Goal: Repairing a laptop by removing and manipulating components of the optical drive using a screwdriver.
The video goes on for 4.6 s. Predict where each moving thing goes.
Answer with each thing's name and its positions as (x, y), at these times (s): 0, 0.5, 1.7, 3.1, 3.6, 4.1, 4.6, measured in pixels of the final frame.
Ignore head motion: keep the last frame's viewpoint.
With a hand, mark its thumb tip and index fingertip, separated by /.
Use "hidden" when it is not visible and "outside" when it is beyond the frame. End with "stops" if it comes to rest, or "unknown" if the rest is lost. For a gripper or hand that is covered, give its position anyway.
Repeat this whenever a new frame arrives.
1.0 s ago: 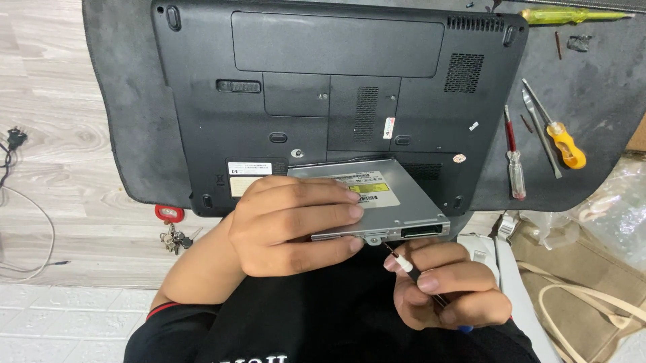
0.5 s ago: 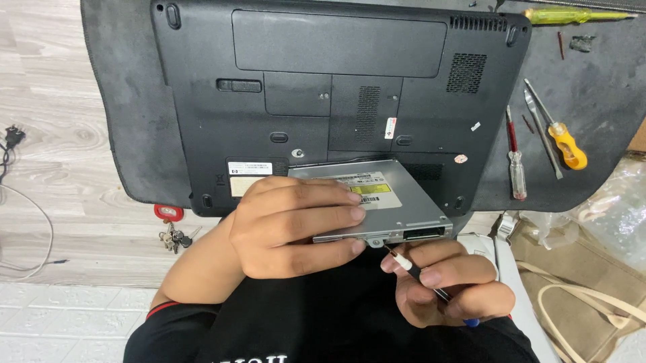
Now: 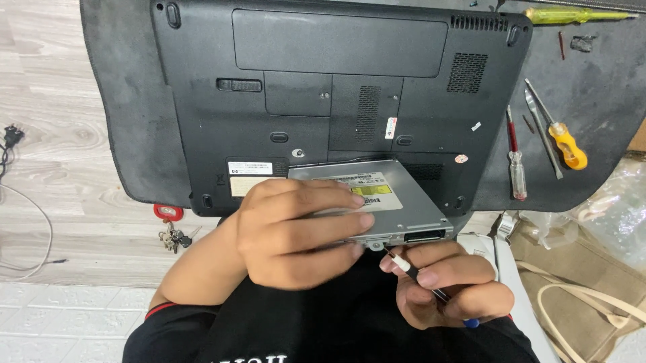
silver optical drive: (369, 201) (370, 201) (369, 197) (356, 149) (332, 131) (322, 126) (322, 126)
precision screwdriver with blue cap: (428, 282) (428, 282) (474, 305) (502, 303) (515, 301) (481, 276) (496, 232)
small metal drive bracket: (376, 244) (379, 243) (399, 237) (419, 253) (436, 266) (413, 228) (433, 165)
left hand: (347, 247)/(354, 247) (367, 262)/(390, 250) (370, 241)/(391, 243) (327, 155)/(317, 120) (326, 100)/(313, 73) (396, 226)/(389, 175) (424, 166)/(432, 155)
right hand: (425, 287)/(452, 300) (418, 271)/(447, 304) (417, 274)/(425, 255) (428, 247)/(446, 255) (443, 266)/(462, 256) (433, 228)/(441, 225) (445, 175)/(453, 165)

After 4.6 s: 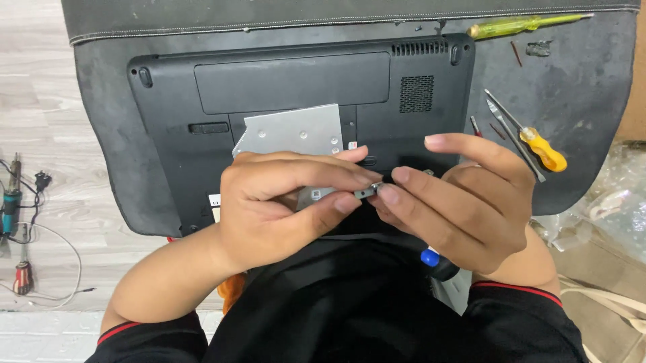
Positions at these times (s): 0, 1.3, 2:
precision screwdriver with blue cap: (430, 250) (442, 100) (284, 91)
small metal drive bracket: (366, 192) (182, 89) (189, 91)
left hand: (356, 193)/(361, 183) (167, 82)/(166, 80) (174, 85)/(176, 84)
right hand: (383, 198)/(386, 189) (378, 72)/(380, 76) (265, 84)/(266, 85)

